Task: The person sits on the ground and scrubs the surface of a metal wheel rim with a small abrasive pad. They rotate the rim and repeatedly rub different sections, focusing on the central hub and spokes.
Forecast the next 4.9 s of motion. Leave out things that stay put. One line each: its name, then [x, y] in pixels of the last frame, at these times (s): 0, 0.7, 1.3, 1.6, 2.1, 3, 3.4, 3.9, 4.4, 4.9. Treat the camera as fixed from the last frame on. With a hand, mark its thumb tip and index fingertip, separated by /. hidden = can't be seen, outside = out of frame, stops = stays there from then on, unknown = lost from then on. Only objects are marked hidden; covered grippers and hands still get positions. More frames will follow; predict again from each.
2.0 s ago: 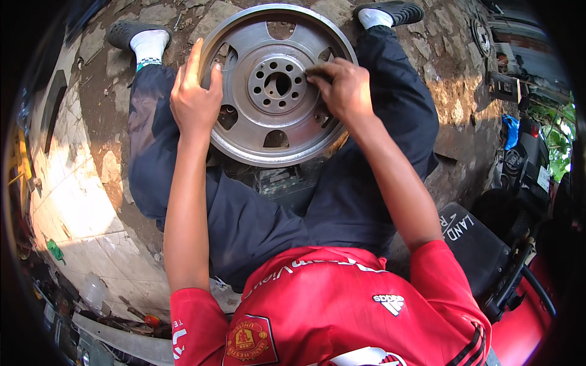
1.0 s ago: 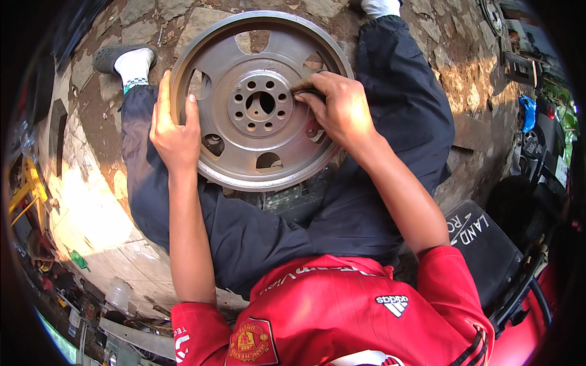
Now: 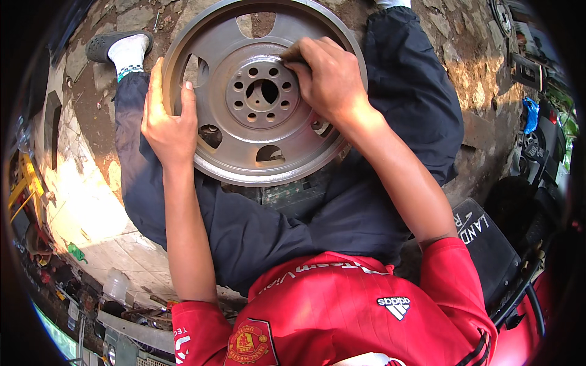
round metal wheel rim: [263, 91] [264, 92] [263, 92] [265, 92] [265, 91] [266, 92] [267, 90] [265, 77] [260, 74] [265, 91]
small brown abrasive pad: [289, 56] [303, 70] [282, 49] [301, 63] [287, 52] [306, 63] [316, 82] [314, 79] [310, 71] [313, 76]
left hand: [185, 83]/[162, 60] [190, 81]/[166, 57] [188, 79]/[163, 55] [189, 80]/[165, 54] [189, 79]/[165, 55] [191, 79]/[167, 56] [187, 75]/[168, 55] [176, 82]/[163, 70] [172, 89]/[159, 76] [182, 116]/[168, 105]
right hand: [294, 64]/[299, 57] [302, 75]/[303, 66] [284, 59]/[284, 50] [298, 68]/[299, 60] [286, 59]/[286, 50] [303, 69]/[303, 59] [310, 87]/[315, 80] [300, 81]/[311, 77] stops

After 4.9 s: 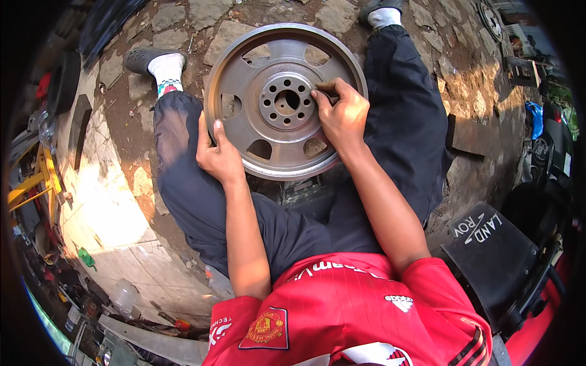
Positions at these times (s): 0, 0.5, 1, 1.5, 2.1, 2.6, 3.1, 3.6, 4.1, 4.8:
round metal wheel rim: [287, 102] [291, 107] [293, 112] [289, 110] [286, 104] stops
small brown abrasive pad: [324, 89] [326, 88] [333, 86] [366, 68] [330, 92] [317, 79] [320, 82] [325, 93] [312, 73] [301, 72]
left hand: [217, 119]/[204, 111] [222, 137]/[212, 126] [223, 133]/[209, 130] [220, 141]/[217, 136] [217, 119]/[193, 111] [231, 65]/[219, 55] [225, 65]/[217, 53] [229, 65]/[221, 55] stops
right hand: [316, 90]/[323, 87] [318, 91]/[327, 89] [322, 91]/[330, 86] [354, 66]/[360, 63] [325, 95]/[329, 85] [313, 84]/[316, 78] [315, 91]/[320, 84] [319, 99]/[324, 94] [308, 79]/[312, 73] [301, 80]/[301, 72]

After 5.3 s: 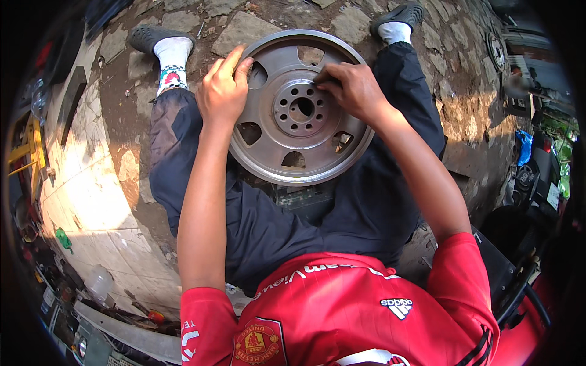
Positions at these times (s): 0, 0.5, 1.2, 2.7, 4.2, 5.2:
small brown abrasive pad: [321, 80] [325, 80] [285, 85] [340, 89] [337, 103] [330, 90]
right hand: [317, 86]/[318, 78] [322, 86]/[319, 78] [294, 88]/[289, 80] [333, 96]/[338, 90] [331, 109]/[336, 102] [329, 98]/[331, 92]

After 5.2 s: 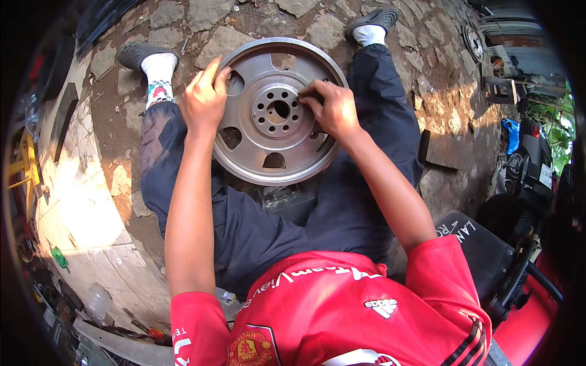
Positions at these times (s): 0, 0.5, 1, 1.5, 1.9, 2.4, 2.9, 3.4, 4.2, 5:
small brown abrasive pad: [306, 92] [295, 82] [312, 96] [310, 93] [309, 91] [320, 109] [311, 179] [320, 196] [311, 210] [309, 194]
left hand: [227, 68]/[218, 59] [227, 69]/[215, 61] [225, 67]/[214, 59] [227, 68]/[217, 57] [229, 70]/[220, 59] [227, 74]/[223, 60] [308, 193]/[298, 174] [318, 211]/[307, 194] [319, 222]/[305, 203] [309, 203]/[300, 189]
right hand: [305, 101]/[307, 95] [293, 91]/[296, 82] [309, 103]/[310, 94] [305, 98]/[308, 91] [307, 96]/[307, 90] [308, 110]/[309, 95] [322, 186]/[304, 162] [323, 206]/[319, 178] [325, 205]/[318, 192] [319, 210]/[316, 198]

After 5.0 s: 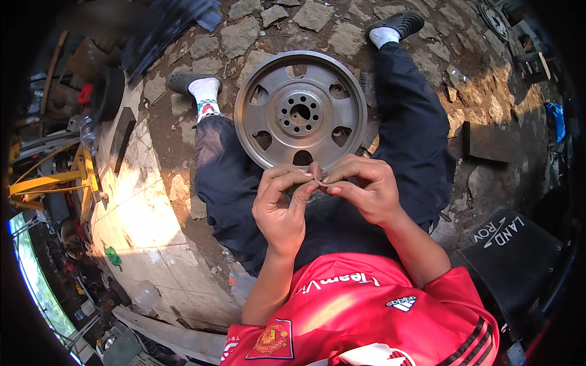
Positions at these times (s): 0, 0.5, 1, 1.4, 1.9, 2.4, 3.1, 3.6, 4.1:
small brown abrasive pad: [316, 176] [328, 171] [341, 162] [345, 127] [338, 114] [340, 114] [339, 111] [338, 111] [335, 101]
left hand: [316, 184]/[306, 171] [325, 190]/[317, 173] [342, 181]/[334, 155] [257, 137]/[242, 126] [244, 126]/[236, 120] [246, 126]/[238, 120] [241, 128]/[238, 121] stops
right hand: [327, 191]/[324, 180] [327, 182]/[331, 149] [339, 164]/[337, 151] [340, 130]/[340, 118] [335, 116]/[334, 108] [337, 117]/[336, 110] [335, 113]/[336, 108] [333, 109]/[335, 103] [330, 102]/[334, 98]

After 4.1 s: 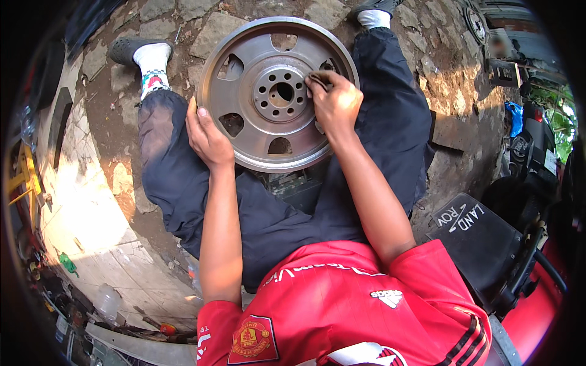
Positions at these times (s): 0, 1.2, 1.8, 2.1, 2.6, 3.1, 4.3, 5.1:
small brown abrasive pad: [318, 80] [318, 100] [318, 97] [320, 89] [320, 95] [310, 70] [278, 65] [271, 67]
left hand: [199, 108]/[194, 97] [201, 107]/[195, 96] [200, 107]/[193, 96] [201, 107]/[195, 96] [200, 107]/[194, 96] [199, 103]/[196, 98] [208, 106]/[201, 100] [211, 103]/[204, 95]
right hand: [312, 81]/[317, 76] [314, 97]/[316, 93] [312, 94]/[317, 88] [314, 90]/[318, 86] [313, 92]/[318, 88] [304, 72]/[309, 66] [281, 70]/[274, 62] [276, 70]/[267, 67]

